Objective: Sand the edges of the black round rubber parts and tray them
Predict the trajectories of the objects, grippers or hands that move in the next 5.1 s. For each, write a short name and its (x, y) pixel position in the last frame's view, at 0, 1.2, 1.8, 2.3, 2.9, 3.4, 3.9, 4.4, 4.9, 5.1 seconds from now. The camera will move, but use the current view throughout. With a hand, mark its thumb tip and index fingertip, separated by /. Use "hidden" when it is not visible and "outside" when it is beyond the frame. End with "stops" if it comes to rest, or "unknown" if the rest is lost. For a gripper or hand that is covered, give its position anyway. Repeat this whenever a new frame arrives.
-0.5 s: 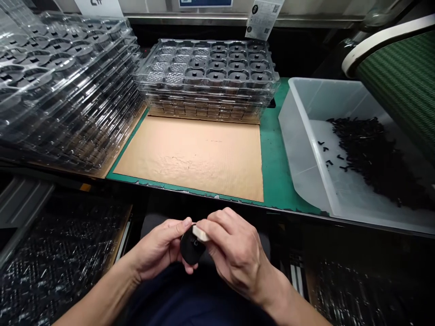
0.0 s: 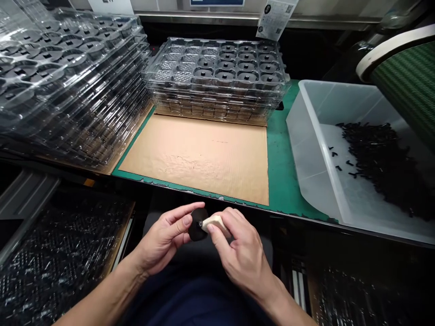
cream wedge-shaped sanding block: (215, 224) (214, 223) (214, 232) (216, 222) (200, 258) (213, 226) (234, 209) (222, 249) (217, 266) (221, 265)
black round rubber part: (198, 225) (196, 216) (197, 221) (201, 229) (204, 271) (200, 212) (199, 219) (210, 222) (207, 236) (209, 239)
left hand: (194, 214)/(201, 203) (192, 219)/(193, 195) (190, 216)/(197, 200) (193, 219)/(202, 208) (206, 232)/(215, 250) (201, 227)/(193, 195) (187, 224)/(195, 198) (210, 219)/(212, 201) (219, 222)/(210, 218) (221, 220)/(215, 221)
right hand: (213, 223)/(212, 237) (215, 221)/(209, 230) (215, 226)/(218, 241) (217, 220)/(215, 230) (208, 251)/(196, 253) (211, 222)/(208, 230) (231, 201)/(226, 198) (223, 221)/(226, 246) (217, 238)/(223, 260) (220, 236)/(223, 259)

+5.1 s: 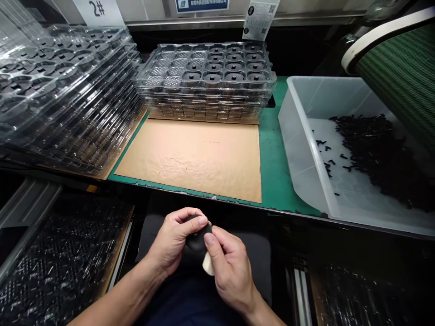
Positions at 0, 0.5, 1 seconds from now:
cream wedge-shaped sanding block: (209, 263) (227, 252) (248, 273)
black round rubber part: (198, 237) (214, 227) (230, 242)
left hand: (209, 218)/(205, 219) (222, 234)/(217, 206) (236, 213)/(229, 221)
right hand: (208, 233)/(212, 257) (231, 223)/(230, 251) (246, 245)/(251, 267)

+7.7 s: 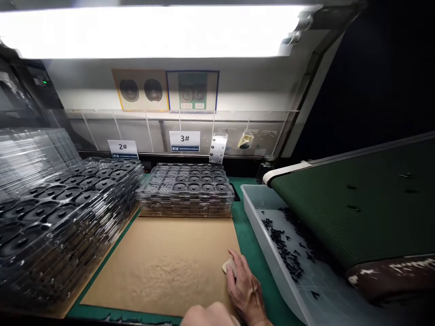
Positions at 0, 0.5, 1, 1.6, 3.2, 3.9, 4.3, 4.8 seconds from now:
black round rubber part: hidden hidden hidden hidden outside (177, 249) (177, 242) (178, 242)
black round rubber part: hidden hidden hidden hidden outside (184, 232) (191, 231) (191, 231)

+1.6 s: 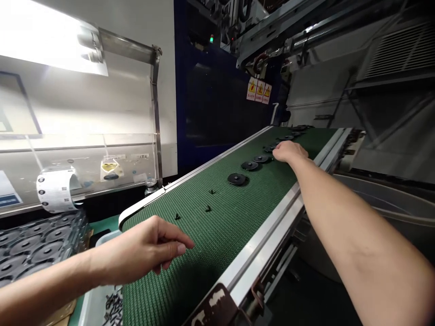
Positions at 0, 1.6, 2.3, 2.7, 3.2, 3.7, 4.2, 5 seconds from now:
black round rubber part: hidden (226, 155) outside outside outside outside stops
black round rubber part: hidden (224, 152) outside outside stops
right hand: (274, 153)/(275, 150) (221, 136)/(223, 142) outside outside outside unknown

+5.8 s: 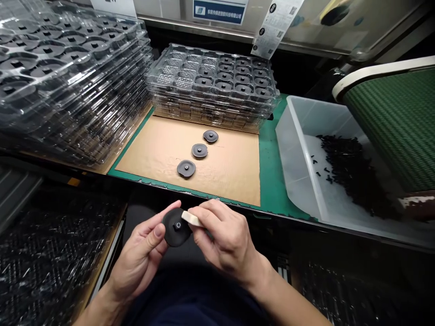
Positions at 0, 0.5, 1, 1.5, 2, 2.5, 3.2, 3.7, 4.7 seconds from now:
cream wedge-shaped sanding block: (192, 219) (192, 229) (190, 224) (194, 226) (191, 228) (195, 219) (197, 217) (193, 219) (177, 254)
black round rubber part: (177, 226) (173, 224) (178, 237) (174, 227) (171, 220) (175, 222) (174, 219) (172, 217) (179, 258)
left hand: (166, 221)/(175, 204) (163, 213)/(173, 201) (169, 221)/(182, 211) (164, 217)/(174, 204) (161, 217)/(168, 200) (166, 219)/(173, 202) (167, 218)/(171, 201) (164, 218)/(166, 200) (175, 229)/(187, 230)
right hand: (200, 223)/(189, 223) (194, 227)/(197, 243) (195, 227)/(186, 225) (196, 225)/(191, 235) (193, 224)/(190, 237) (192, 221)/(187, 227) (194, 217)/(191, 226) (192, 224)/(195, 238) (186, 247)/(175, 246)

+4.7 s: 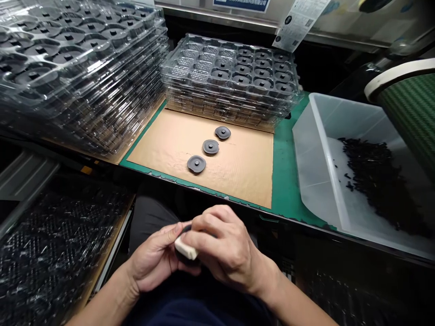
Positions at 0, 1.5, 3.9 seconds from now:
cream wedge-shaped sanding block: (186, 248) (205, 242) (249, 182)
black round rubber part: (187, 253) (188, 227) hidden
left hand: (184, 223)/(195, 226) (185, 221)/(189, 203) (113, 189)/(122, 186)
right hand: (196, 242)/(185, 241) (200, 228)/(200, 245) (247, 179)/(255, 169)

